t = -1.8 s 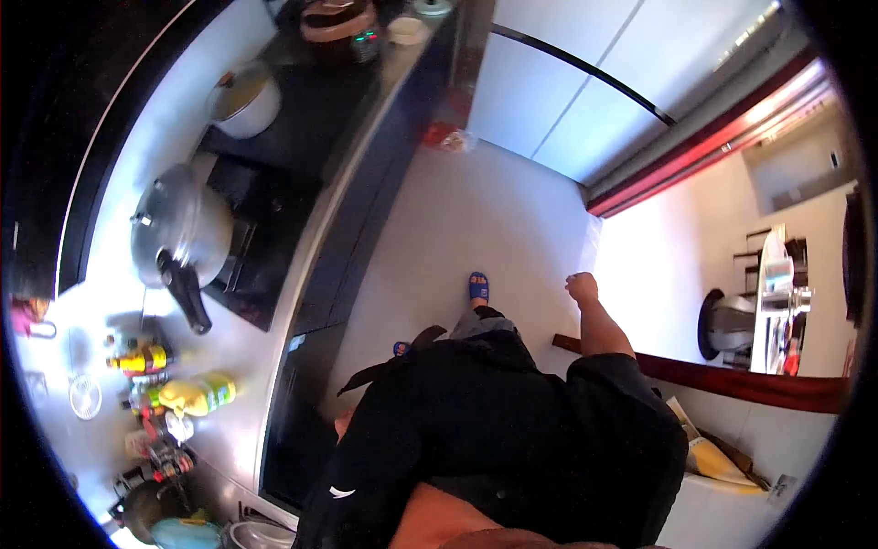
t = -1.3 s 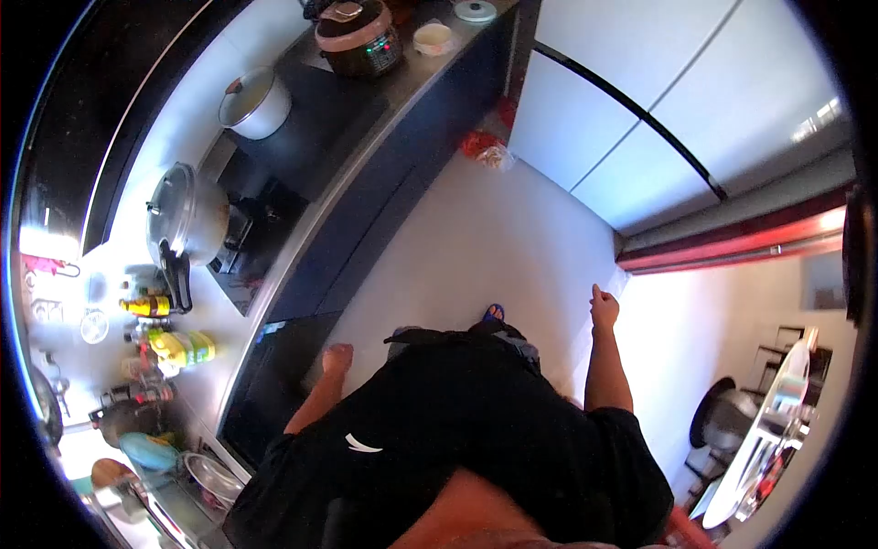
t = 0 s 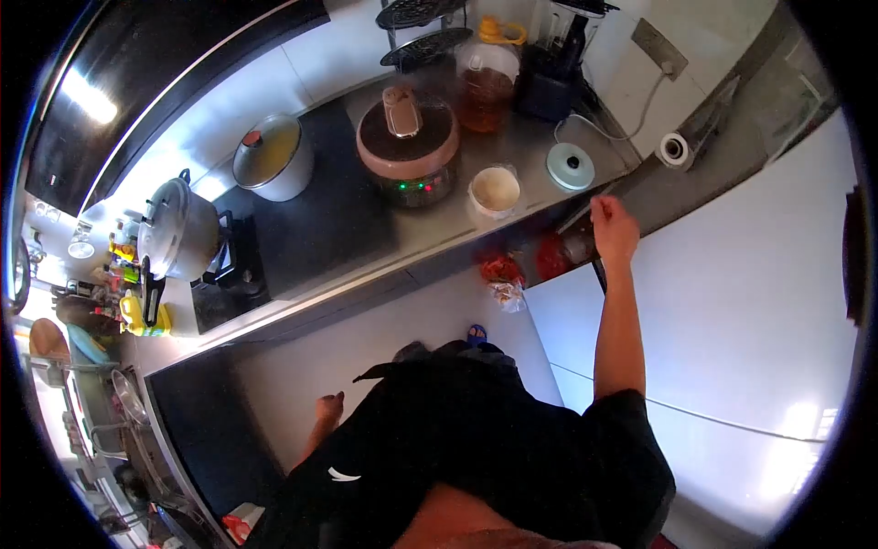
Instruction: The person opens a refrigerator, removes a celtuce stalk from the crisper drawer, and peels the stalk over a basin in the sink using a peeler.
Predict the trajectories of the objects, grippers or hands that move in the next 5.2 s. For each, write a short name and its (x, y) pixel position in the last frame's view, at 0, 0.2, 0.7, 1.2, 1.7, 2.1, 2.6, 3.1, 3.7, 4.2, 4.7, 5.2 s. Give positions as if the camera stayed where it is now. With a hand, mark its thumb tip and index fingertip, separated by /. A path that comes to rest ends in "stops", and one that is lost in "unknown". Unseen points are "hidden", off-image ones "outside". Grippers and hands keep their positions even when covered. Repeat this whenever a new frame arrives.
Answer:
white right-hand upper refrigerator door: (741, 487) (741, 487) (741, 487) (741, 487) (741, 487) (741, 487) (741, 487) (741, 487) (717, 462) (678, 511) outside outside
left hand: (345, 393)/(336, 402) (347, 403)/(343, 403) (352, 403)/(348, 408) (361, 401)/(364, 411) (357, 403)/(363, 417) (349, 395)/(358, 412) (332, 354)/(330, 369) (354, 328)/(344, 337) (382, 377)/(370, 387) (393, 357)/(381, 360) (411, 320)/(404, 315) (423, 291)/(407, 269)
right hand: (594, 202)/(597, 203) (576, 119)/(579, 110) outside outside outside outside (504, 71)/(512, 74) (638, 415)/(636, 412) (652, 412)/(650, 408) (606, 471)/(603, 458) (561, 538)/(564, 525) (603, 439)/(593, 424)

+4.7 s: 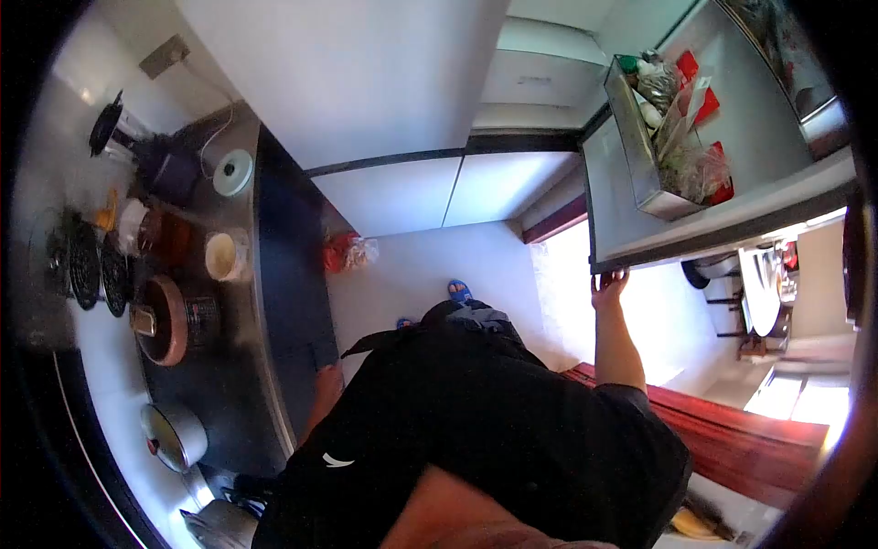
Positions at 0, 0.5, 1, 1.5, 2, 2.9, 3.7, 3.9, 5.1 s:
white left-hand upper refrigerator door: (350, 75) (350, 75) (267, 16) (287, 32) (198, 83) (125, 168) (157, 172) (157, 161) (178, 97)
wide white crisper drawer: (549, 38) (549, 38) (549, 38) (549, 38) (549, 38) outside (446, 10) (411, 17) (411, 17)
left hand: (343, 363)/(339, 368) (308, 348)/(287, 356) (321, 364)/(315, 375) (313, 288)/(316, 306) (345, 303)/(339, 280) (256, 329)/(259, 299) (291, 341)/(294, 335) (304, 333)/(308, 329) (349, 297)/(357, 298)
right hand: (628, 266)/(614, 260) (516, 201)/(499, 208) (453, 124)/(435, 140) (457, 153)/(443, 173) (422, 260)/(423, 274) outside/(457, 4) (512, 36)/(482, 41) (482, 67)/(458, 70) outside

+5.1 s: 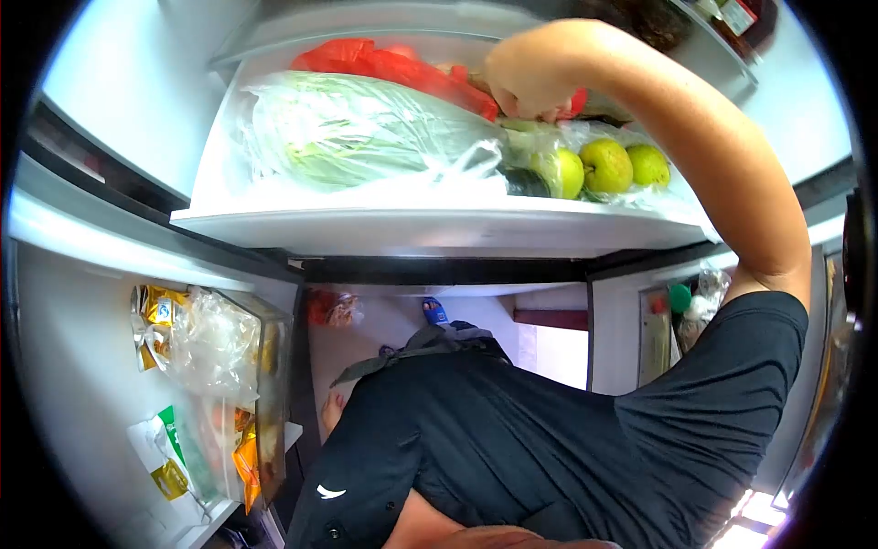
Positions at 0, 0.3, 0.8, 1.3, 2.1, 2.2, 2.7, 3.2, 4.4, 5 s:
clear plastic bag of green vegetables: (368, 135) (368, 135) (368, 135) (318, 140) (266, 121) (246, 104) outside outside (584, 26) (584, 26)
long green celtuce stalk: hidden hidden hidden hidden hidden hidden (492, 141) (492, 141) (492, 141) (423, 130)
red plastic bag: (387, 66) (387, 66) (387, 66) (387, 66) (387, 66) (387, 66) (387, 66) (387, 66) (365, 78) (380, 83)
right hand: (534, 102)/(543, 114) (494, 116)/(487, 120) (477, 122)/(463, 124) (410, 178)/(371, 76) (358, 134)/(286, 59) (355, 104)/(275, 29) outside (600, 12)/outside (440, 126)/(429, 116) (443, 133)/(447, 119)

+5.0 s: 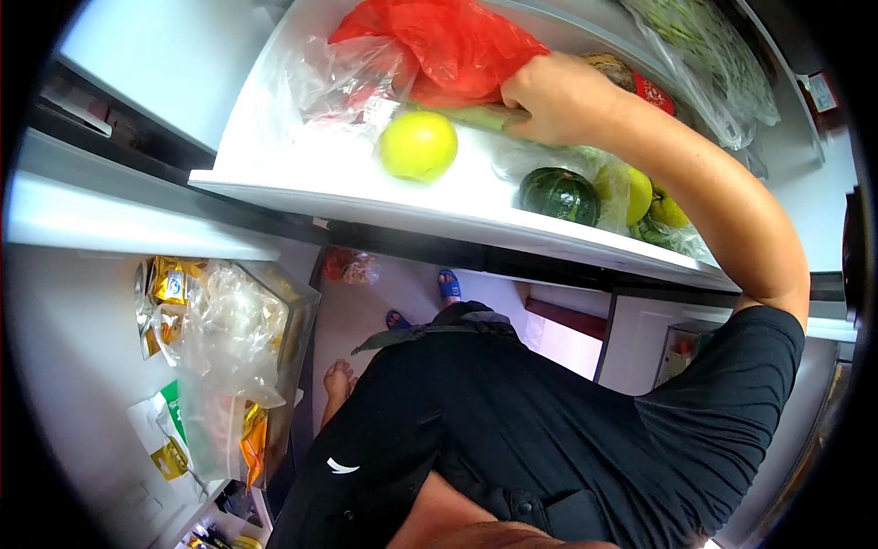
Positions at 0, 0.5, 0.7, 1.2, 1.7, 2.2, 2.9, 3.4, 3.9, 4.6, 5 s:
wide white crisper drawer: (460, 222) (460, 222) (460, 222) (460, 222) (460, 222) (460, 222) (460, 222) (460, 222) (460, 222) (523, 326) (593, 369)
long green celtuce stalk: (514, 121) (510, 124) (505, 124) (487, 56) (627, 72) (834, 293) hidden hidden (300, 463) (291, 482) (288, 482)
left hand: (345, 360)/(343, 357) (348, 362)/(347, 361) (347, 362)/(346, 359) (336, 362)/(338, 361) (334, 358)/(338, 357) (336, 363)/(332, 360) (338, 360)/(339, 355) (384, 455)/(359, 394) (392, 451)/(381, 438) (329, 464)/(317, 457) (331, 462)/(314, 458)
right hand: (523, 122)/(529, 108) (525, 139)/(514, 105) (525, 141)/(519, 107) (515, 109)/(533, 89) (556, 71)/(580, 65) outside unknown

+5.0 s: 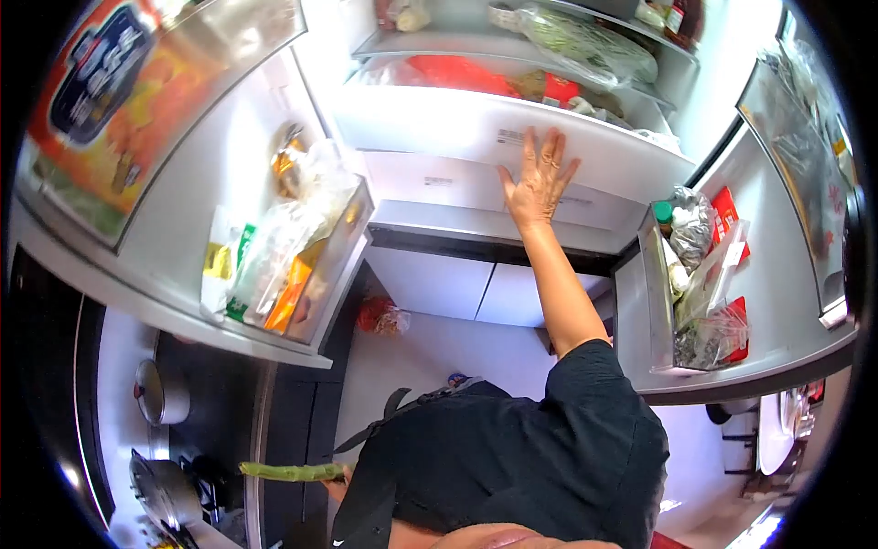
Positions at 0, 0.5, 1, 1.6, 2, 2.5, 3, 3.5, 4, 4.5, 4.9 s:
white right-hand upper refrigerator door: (755, 247) (755, 247) (755, 247) (755, 247) (755, 247) (755, 247) (755, 247) (694, 310) (546, 259) stops
white left-hand upper refrigerator door: (185, 178) (185, 178) (185, 178) (260, 210) (288, 225) (406, 225) (389, 188) stops
wide white crisper drawer: (514, 137) (527, 109) (410, 193) (410, 193) (410, 193) (410, 193) (410, 193) (410, 193) hidden hidden hidden
long green celtuce stalk: (295, 472) (285, 470) (291, 498) (291, 548) (280, 525) (290, 468) (277, 444) (253, 439) (269, 505) outside outside
left hand: (347, 461)/(329, 458) (342, 448)/(327, 450) (333, 480)/(319, 482) outside/(283, 548) (276, 537)/(272, 522) (285, 460)/(290, 452) (292, 431)/(295, 425) (296, 435)/(294, 430) (315, 505)/(314, 505) outside outside
right hand: (500, 167)/(528, 127) (516, 138)/(541, 102) (426, 267)/(424, 260) (295, 367)/(294, 356) (334, 384)/(328, 373) (425, 367)/(428, 332) (599, 422)/(604, 426) (589, 372)/(603, 359) (434, 359)/(432, 345) outside outside

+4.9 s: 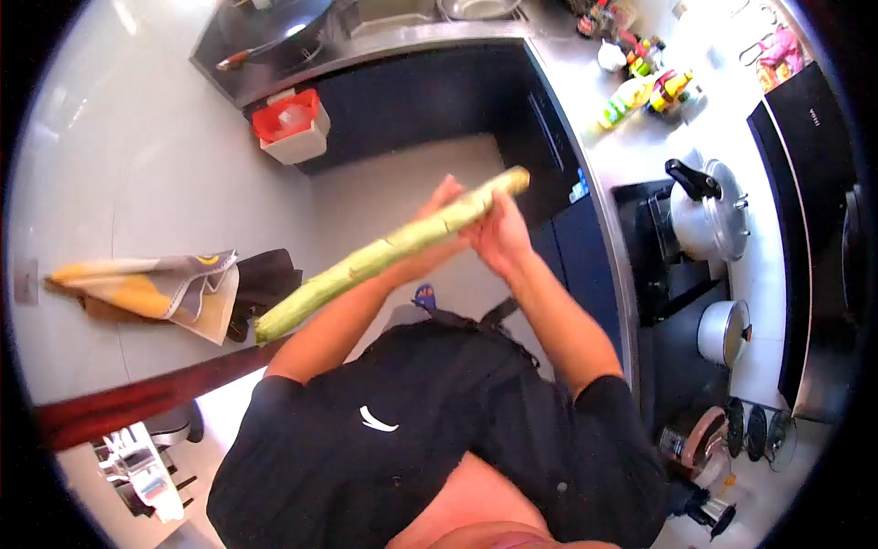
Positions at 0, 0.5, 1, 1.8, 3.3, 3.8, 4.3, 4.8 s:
long green celtuce stalk: (391, 250) (460, 78) (439, 18) outside (352, 70) (311, 103) (289, 101) (323, 67)
left hand: (464, 240)/(453, 183) (342, 112)/(347, 116) (429, 59)/(418, 51) (411, 5)/(400, 8) (356, 47)/(354, 65) (319, 71)/(322, 87) (293, 72)/(301, 82) (323, 65)/(322, 81)
right hand: (495, 191)/(471, 191) (485, 52)/(472, 56) (434, 22)/(434, 20) outside outside unknown

